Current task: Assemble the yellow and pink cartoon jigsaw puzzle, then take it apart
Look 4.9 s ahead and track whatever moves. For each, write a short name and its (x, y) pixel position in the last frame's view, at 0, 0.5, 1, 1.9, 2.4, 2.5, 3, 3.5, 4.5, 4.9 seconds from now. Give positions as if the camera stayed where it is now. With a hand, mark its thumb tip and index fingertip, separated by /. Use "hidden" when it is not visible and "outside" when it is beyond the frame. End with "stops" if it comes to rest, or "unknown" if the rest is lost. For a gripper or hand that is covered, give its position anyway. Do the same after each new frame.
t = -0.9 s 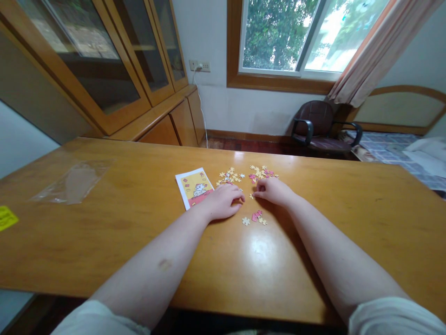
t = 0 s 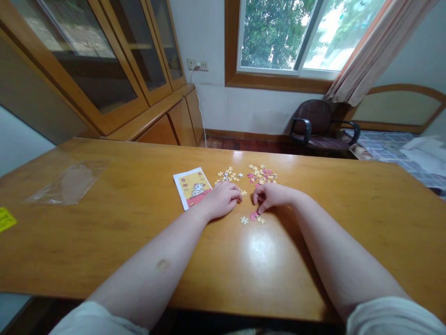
pile of mostly yellow puzzle pieces: (262, 174) (262, 174) (262, 174) (262, 174) (256, 175) (257, 175) (263, 180) (266, 192) (265, 214) (269, 212)
yellow puzzle piece: (261, 220) (261, 220) (261, 220) (261, 220) (242, 202) (238, 199) hidden hidden hidden hidden
pink puzzle piece: (253, 216) (253, 216) (252, 214) (256, 187) hidden hidden hidden hidden hidden hidden
left hand: (236, 199)/(240, 204) (237, 201)/(241, 205) (245, 224)/(246, 220) (239, 200)/(241, 197) (243, 205)/(244, 205) (241, 203)/(241, 196) (242, 196)/(233, 176) (246, 199)/(239, 176) (249, 177)/(241, 160) (212, 182)/(199, 171)
right hand: (259, 215)/(256, 207) (258, 204)/(258, 204) (253, 216)/(248, 210) (256, 187)/(258, 189) (260, 175)/(262, 172) (257, 177)/(262, 169) (246, 186)/(250, 166) (251, 193)/(246, 182) (261, 195)/(259, 185) (263, 190)/(261, 181)

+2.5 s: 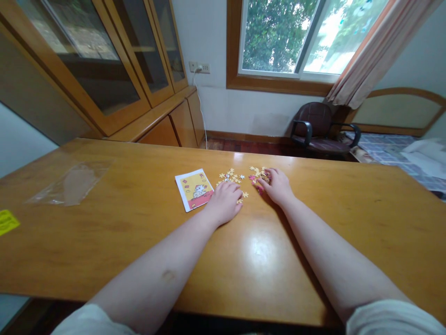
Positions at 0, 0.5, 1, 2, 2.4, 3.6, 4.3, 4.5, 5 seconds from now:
pile of multicolored puzzle pieces: (231, 180) (232, 183) (231, 184) (237, 172) (235, 173) (240, 172) stops
pile of mostly yellow puzzle pieces: (259, 177) (265, 182) (269, 193) (268, 217) (273, 215) (283, 215) (282, 211) (274, 206) (274, 206)
left hand: (243, 205)/(243, 198) (244, 198)/(234, 178) (247, 201)/(240, 178) (251, 179)/(243, 162) (213, 183)/(201, 172) (253, 180)/(250, 167) (248, 209)/(256, 210) (244, 208)/(248, 211) (249, 213)/(257, 212)
right hand: (258, 179)/(264, 171) (247, 187)/(251, 168) (252, 195)/(248, 184) (263, 197)/(260, 187) (264, 192)/(263, 183) (279, 180)/(268, 175) (277, 185)/(273, 197) (278, 186)/(281, 199) (281, 194)/(288, 204)

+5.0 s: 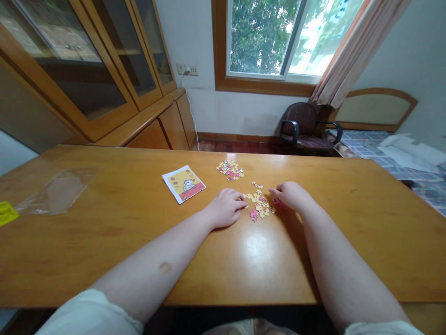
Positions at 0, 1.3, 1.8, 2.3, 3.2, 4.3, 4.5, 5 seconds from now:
left hand: (241, 209)/(248, 208) (240, 202)/(242, 196) (238, 200)/(242, 198) (246, 216)/(256, 217) (248, 220)/(257, 212) (248, 218)/(253, 216) (243, 208)/(247, 208) (239, 206)/(244, 207)
right hand: (270, 190)/(277, 199) (260, 212)/(255, 206) (261, 207)/(259, 204) (260, 213)/(257, 207) (258, 204)/(259, 203) (262, 196)/(264, 195) (271, 191)/(272, 192) (282, 215)/(283, 217)

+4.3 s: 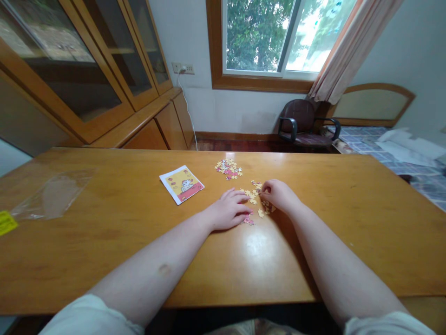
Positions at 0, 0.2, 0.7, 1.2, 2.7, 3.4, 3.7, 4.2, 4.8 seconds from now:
left hand: (247, 217)/(252, 214) (242, 207)/(246, 207) (238, 205)/(243, 206) (232, 198)/(241, 195) (230, 197)/(236, 196) (233, 197)/(239, 196) stops
right hand: (261, 194)/(263, 194) (270, 189)/(271, 190) (281, 213)/(282, 215) (260, 203)/(265, 200) (286, 228)/(281, 219) (261, 199)/(258, 199) (259, 208)/(252, 209) (259, 211)/(254, 210) (246, 216)/(243, 218)

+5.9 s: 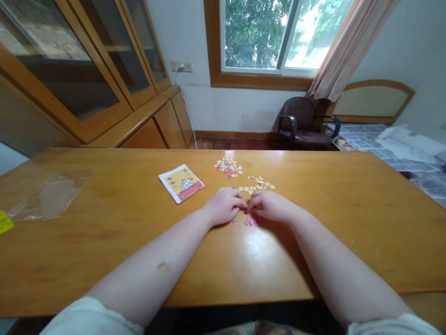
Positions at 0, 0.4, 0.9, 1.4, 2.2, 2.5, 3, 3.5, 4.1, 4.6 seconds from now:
pink puzzle piece: hidden hidden (248, 208) (243, 210) (235, 216) stops
left hand: (240, 206)/(247, 210) (240, 202)/(244, 204) (249, 266)/(254, 252) (253, 265)/(248, 234) (258, 268)/(247, 231) (259, 268)/(247, 232) (259, 268)/(247, 232) (260, 266)/(248, 233) (258, 258)/(247, 227) (256, 258)/(246, 231)
right hand: (254, 211)/(247, 214) (255, 212)/(247, 213) (255, 211)/(249, 212) (246, 211)/(248, 213) (237, 213)/(240, 218) (236, 213)/(240, 218) (236, 214)/(237, 216) (242, 210)/(245, 210) (253, 222)/(254, 221) (256, 209)/(255, 210)

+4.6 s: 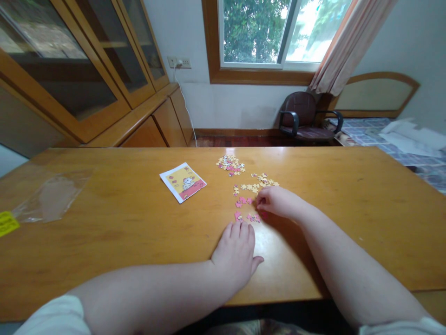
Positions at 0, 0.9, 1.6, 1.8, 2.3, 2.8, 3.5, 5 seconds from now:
right hand: (260, 207)/(259, 208) (252, 221)/(250, 219) (252, 217)/(252, 218) (246, 209)/(247, 210) (242, 212)/(243, 217) (244, 212)/(244, 216) (251, 204)/(250, 204) (266, 205)/(266, 204)

